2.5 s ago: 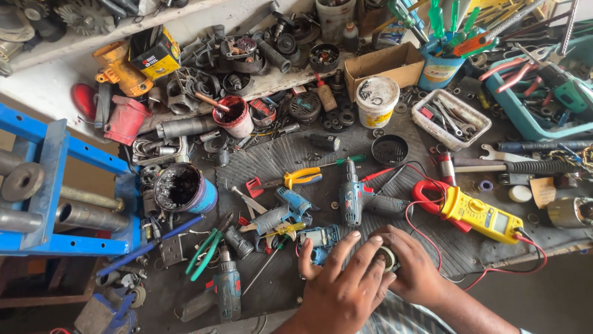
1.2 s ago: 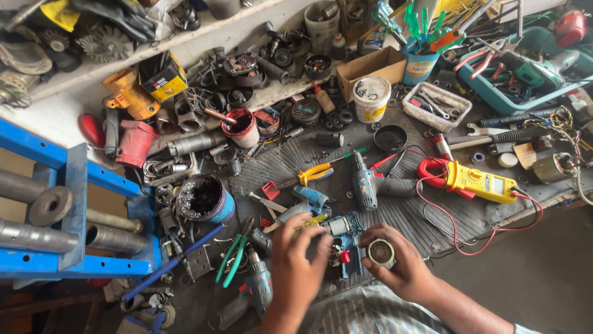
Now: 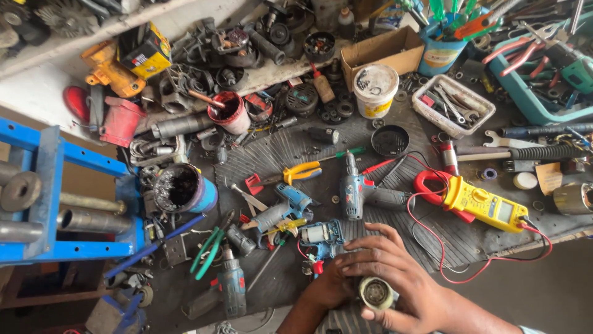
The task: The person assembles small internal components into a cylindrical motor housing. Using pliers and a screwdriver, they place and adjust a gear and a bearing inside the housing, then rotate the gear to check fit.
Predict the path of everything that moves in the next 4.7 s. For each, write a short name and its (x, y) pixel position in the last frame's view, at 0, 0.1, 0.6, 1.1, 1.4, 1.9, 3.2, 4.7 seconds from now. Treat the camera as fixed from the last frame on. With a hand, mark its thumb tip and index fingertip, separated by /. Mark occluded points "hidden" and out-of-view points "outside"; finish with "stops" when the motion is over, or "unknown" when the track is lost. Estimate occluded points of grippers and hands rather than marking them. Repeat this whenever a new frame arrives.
cylindrical gear housing with pale rim: (375, 292) (380, 287) (379, 271) (380, 264) (380, 266) (380, 264) (377, 261) (378, 244)
left hand: (368, 288)/(379, 264) (375, 287)/(382, 268) (358, 268)/(373, 243) (384, 266)/(364, 218) (380, 263)/(361, 222) (381, 263)/(360, 223) (378, 259)/(356, 221) (379, 241)/(332, 181)
right hand: (364, 313)/(349, 271) (370, 311)/(355, 268) (375, 295)/(365, 253) (374, 274)/(366, 246) (377, 275)/(369, 248) (377, 273)/(369, 246) (374, 272)/(367, 243) (377, 258)/(367, 227)

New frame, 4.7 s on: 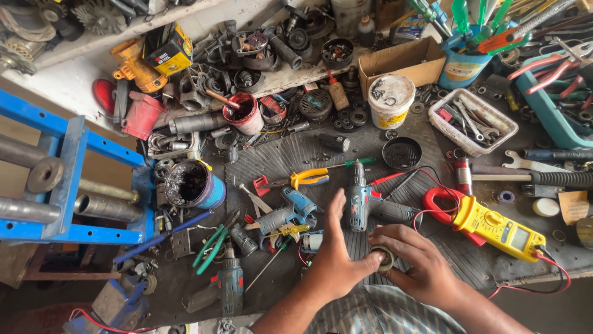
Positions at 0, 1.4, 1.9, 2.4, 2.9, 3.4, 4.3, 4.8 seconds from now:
cylindrical gear housing with pale rim: (381, 259) (381, 259) (383, 261) (390, 267) (385, 266) (383, 285) (400, 283) (371, 308)
small yellow screwdriver: (293, 230) (293, 230) (293, 230) (293, 230) (293, 230) (293, 230) (299, 229) (287, 242)
left hand: (382, 256)/(339, 190) (372, 271)/(363, 266) (300, 161)/(294, 158) (308, 155)/(303, 153) (364, 273)/(356, 256) (382, 310)/(369, 293) (293, 238)/(295, 222) (292, 248)/(276, 213)
right hand: (379, 273)/(372, 241) (379, 277)/(370, 242) (374, 284)/(369, 251) (378, 293)/(374, 256) (377, 286)/(377, 251) (371, 310)/(362, 272) (397, 290)/(390, 273) (372, 323)/(366, 290)

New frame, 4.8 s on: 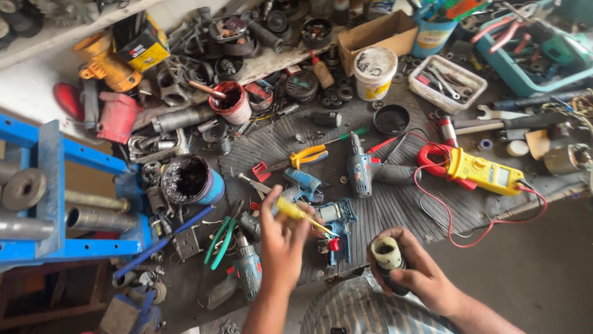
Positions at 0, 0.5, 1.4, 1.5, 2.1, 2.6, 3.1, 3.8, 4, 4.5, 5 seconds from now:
cylindrical gear housing with pale rim: (389, 261) (385, 264) (386, 274) (389, 272) (403, 243) (409, 233) (418, 229) (419, 235) stops
small yellow screwdriver: (301, 215) (337, 271) (349, 269) (351, 266) (376, 231) (389, 221) (381, 221) (424, 248) (421, 246) (366, 216) (376, 223)
left hand: (305, 221)/(282, 192) (351, 273)/(316, 234) (353, 275)/(346, 232) (357, 273)/(349, 230) (377, 238)/(365, 215) (386, 227)/(372, 212) (383, 231)/(361, 206) (427, 266)/(424, 257) (413, 271)/(409, 257) (346, 213)/(341, 195) (408, 233)/(389, 222)
right hand: (394, 273)/(380, 247) (383, 275)/(380, 248) (391, 298)/(381, 263) (396, 295)/(381, 260) (416, 261)/(394, 235) (430, 247)/(396, 228) (434, 245)/(403, 218) (420, 254)/(417, 218) stops

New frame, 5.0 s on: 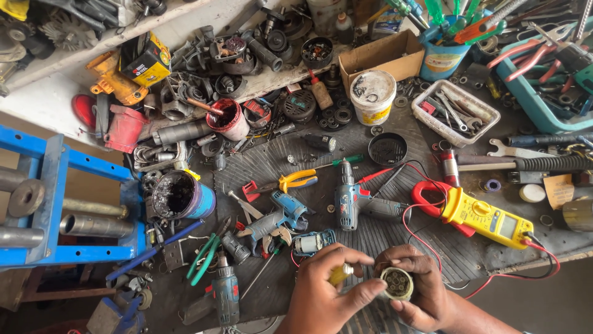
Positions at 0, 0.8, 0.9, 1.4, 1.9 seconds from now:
cylindrical gear housing with pale rim: (396, 284) (402, 294) stops
small yellow screwdriver: (341, 274) (347, 273) (347, 272) (359, 282) (352, 279)
left hand: (378, 286)/(364, 267) (378, 271)/(372, 273) (377, 271)/(372, 271) (376, 279)/(374, 269) (377, 289)/(373, 287)
right hand: (395, 302)/(396, 266) (403, 315)/(406, 272) stops

